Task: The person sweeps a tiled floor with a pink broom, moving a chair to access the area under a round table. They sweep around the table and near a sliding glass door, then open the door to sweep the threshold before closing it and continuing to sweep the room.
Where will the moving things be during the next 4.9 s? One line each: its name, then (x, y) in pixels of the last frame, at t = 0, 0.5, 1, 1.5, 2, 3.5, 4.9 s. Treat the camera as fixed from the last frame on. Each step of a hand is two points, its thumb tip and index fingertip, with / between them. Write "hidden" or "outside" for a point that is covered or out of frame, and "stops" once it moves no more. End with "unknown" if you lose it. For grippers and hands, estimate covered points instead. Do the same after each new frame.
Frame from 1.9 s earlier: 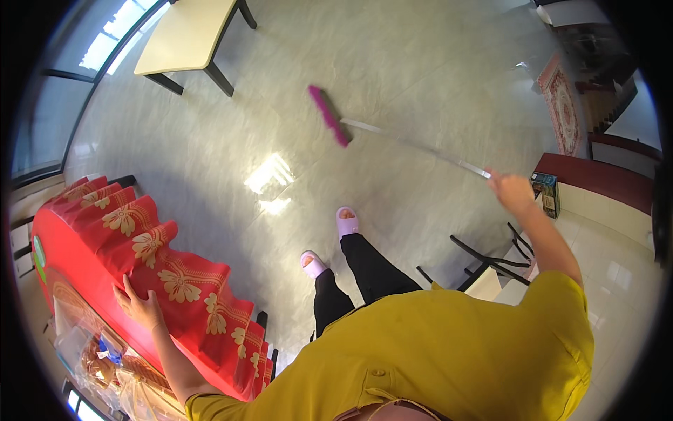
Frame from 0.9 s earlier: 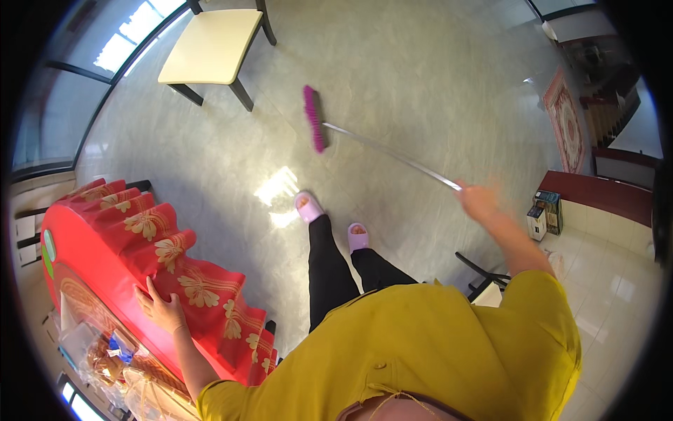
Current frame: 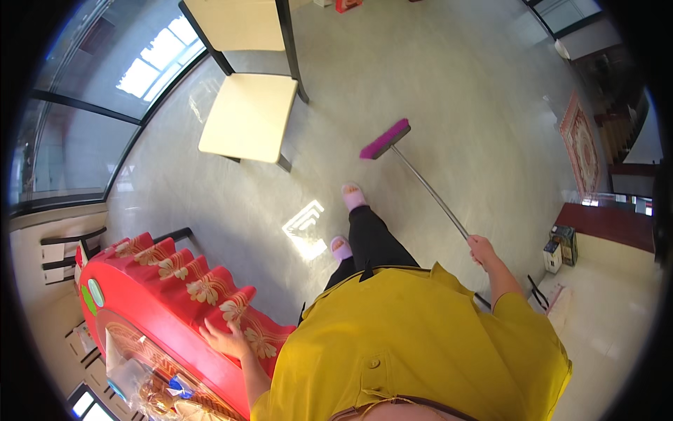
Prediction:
pink broom with metal handle: (415, 174) (396, 111) (395, 106) (389, 102) (376, 92) (359, 88) (139, 176)
cream chair with black frame: (252, 93) (252, 93) (250, 108) (265, 123) (246, 147) (248, 253) (215, 243)
left hand: (227, 322)/(205, 318) (236, 90)/(227, 96) (248, 61)/(259, 63) (248, 78)/(267, 74) (230, 100)/(251, 93) (241, 241)/(263, 241) (146, 280)/(147, 287)
right hand: (469, 239)/(468, 242) (437, 164)/(437, 170) (445, 158)/(446, 165) (424, 119)/(428, 123) (388, 100)/(393, 102) (414, 109)/(417, 104) (151, 122)/(156, 117)

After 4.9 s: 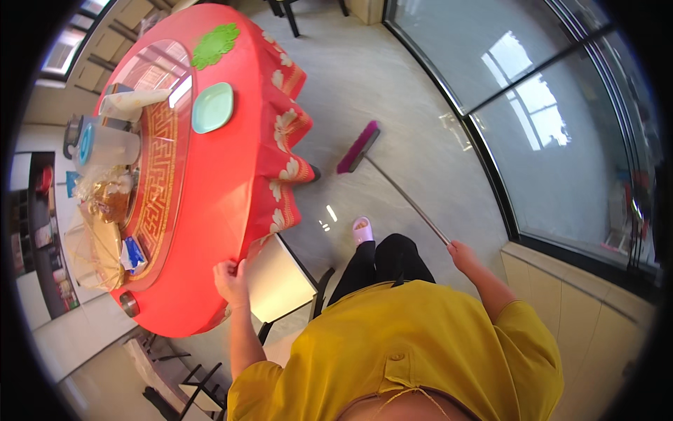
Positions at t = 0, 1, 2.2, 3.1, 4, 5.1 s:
pink broom with metal handle: (392, 182) (442, 144) (389, 83) (324, 40) (301, 28) (341, 19)
left hand: (243, 262)/(234, 266) (261, 66)/(258, 46) (261, 55)/(260, 41) (262, 56)/(261, 45) (265, 65)/(263, 56) (264, 60)/(261, 53)
right hand: (447, 245)/(450, 248) (510, 196)/(511, 193) (467, 129)/(468, 126) (388, 54)/(388, 53) (354, 37)/(349, 35) (386, 39)/(388, 41)

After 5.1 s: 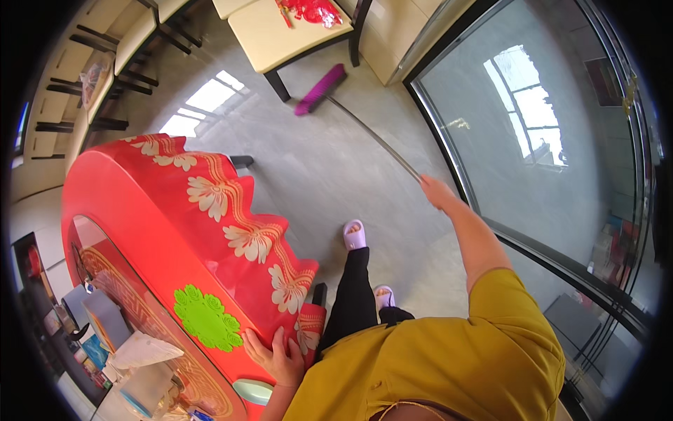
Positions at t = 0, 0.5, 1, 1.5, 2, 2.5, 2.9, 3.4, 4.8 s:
pink broom with metal handle: (361, 123) (419, 168) (448, 257) (438, 298) (382, 288) (434, 358) (384, 337) (418, 386) (469, 332)
left hand: (288, 342)/(280, 330) (286, 341)/(278, 330) (282, 334)/(277, 326) (278, 330)/(272, 323) (275, 325)/(271, 318) (276, 318)/(271, 309) (296, 343)/(286, 334) (297, 341)/(285, 332) (396, 334)/(398, 319)
right hand: (424, 187)/(424, 181) (462, 258)/(463, 249) (463, 329)/(464, 323) (454, 373)/(458, 364) (419, 340)/(420, 331) (428, 412)/(433, 406) (399, 376)/(398, 372) outside (438, 380)/(439, 375)

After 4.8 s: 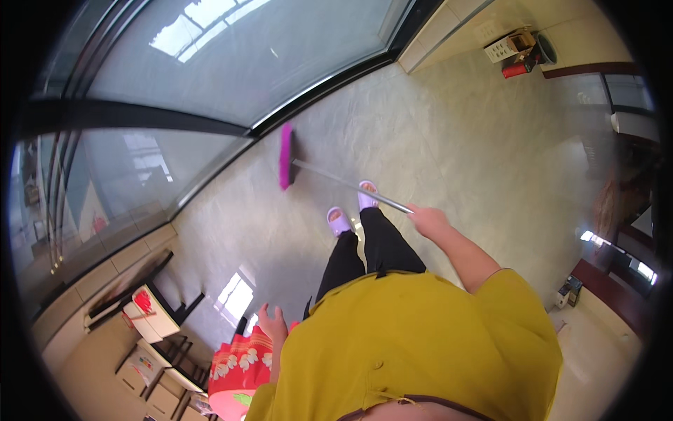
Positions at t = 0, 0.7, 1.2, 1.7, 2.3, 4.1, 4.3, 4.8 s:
pink broom with metal handle: (331, 177) (438, 154) (447, 150) (406, 157) (509, 205) (517, 195) (535, 228) (541, 178)
left hand: (277, 311)/(265, 307) (286, 285)/(278, 280) (271, 273)/(263, 268) (287, 233)/(279, 225) (281, 223)/(274, 214) (337, 193)/(332, 186) (359, 184)/(353, 178) (339, 192)/(336, 186)
right hand: (413, 217)/(411, 210) (486, 235)/(485, 228) (479, 225)/(477, 224) (451, 239)/(450, 231) (523, 262)/(524, 262) (520, 258)/(516, 257) (531, 281)/(529, 281) (534, 227)/(529, 229)

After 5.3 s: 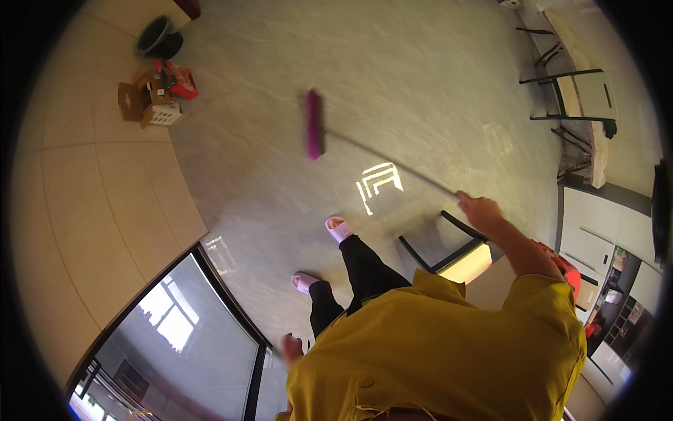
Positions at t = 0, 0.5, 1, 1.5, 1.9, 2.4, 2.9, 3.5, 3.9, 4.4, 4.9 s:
pink broom with metal handle: (368, 149) (392, 167) (430, 114) (314, 197) (313, 217) (284, 221) (242, 235) (212, 213) (196, 198) (241, 209) (258, 233)
black-framed sliding glass door: (158, 358) (158, 358) (158, 358) (158, 358) (158, 358) (133, 417) outside outside outside outside outside
left hand: (294, 342)/(293, 339) (291, 348)/(290, 346) (285, 343)/(284, 340) (223, 349)/(213, 346) (124, 383)/(114, 380) (99, 363)/(100, 361) (99, 363)/(99, 362) (108, 367)/(109, 367) (124, 379)/(125, 381) (167, 418)/(168, 419) outside
right hand: (462, 207)/(461, 199) (474, 183)/(474, 179) (496, 149)/(501, 144) (408, 219)/(413, 215) (404, 225)/(412, 228) (336, 205)/(345, 206) (224, 197)/(231, 195) (201, 176)/(207, 174) (208, 166)/(214, 165) (277, 193)/(290, 193) (316, 250)/(319, 248)

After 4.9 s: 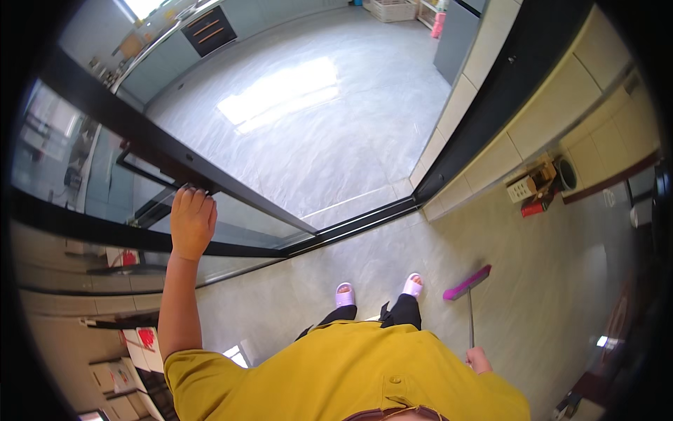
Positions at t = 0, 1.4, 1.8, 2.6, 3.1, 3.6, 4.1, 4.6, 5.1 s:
pink broom with metal handle: (470, 307) (418, 309) (329, 301) (337, 282) (378, 308) (378, 266) (379, 246) (390, 293) (341, 297)
black-framed sliding glass door: (137, 200) (134, 210) (146, 203) (170, 233) stops
left hand: (212, 204)/(209, 201) (175, 229)/(173, 223) (182, 244)/(180, 237) (225, 344)/(225, 343) (224, 338)/(224, 338) (225, 331)/(224, 330) (233, 326)/(233, 324) (239, 333)/(238, 332) (228, 340)/(227, 339)
right hand: (467, 356)/(466, 357) (409, 383)/(411, 386) (352, 378)/(358, 372) (351, 361)/(356, 354) (374, 371)/(377, 367) (380, 331)/(378, 331) (387, 307)/(386, 307) (390, 371)/(397, 365) (356, 363)/(360, 360)

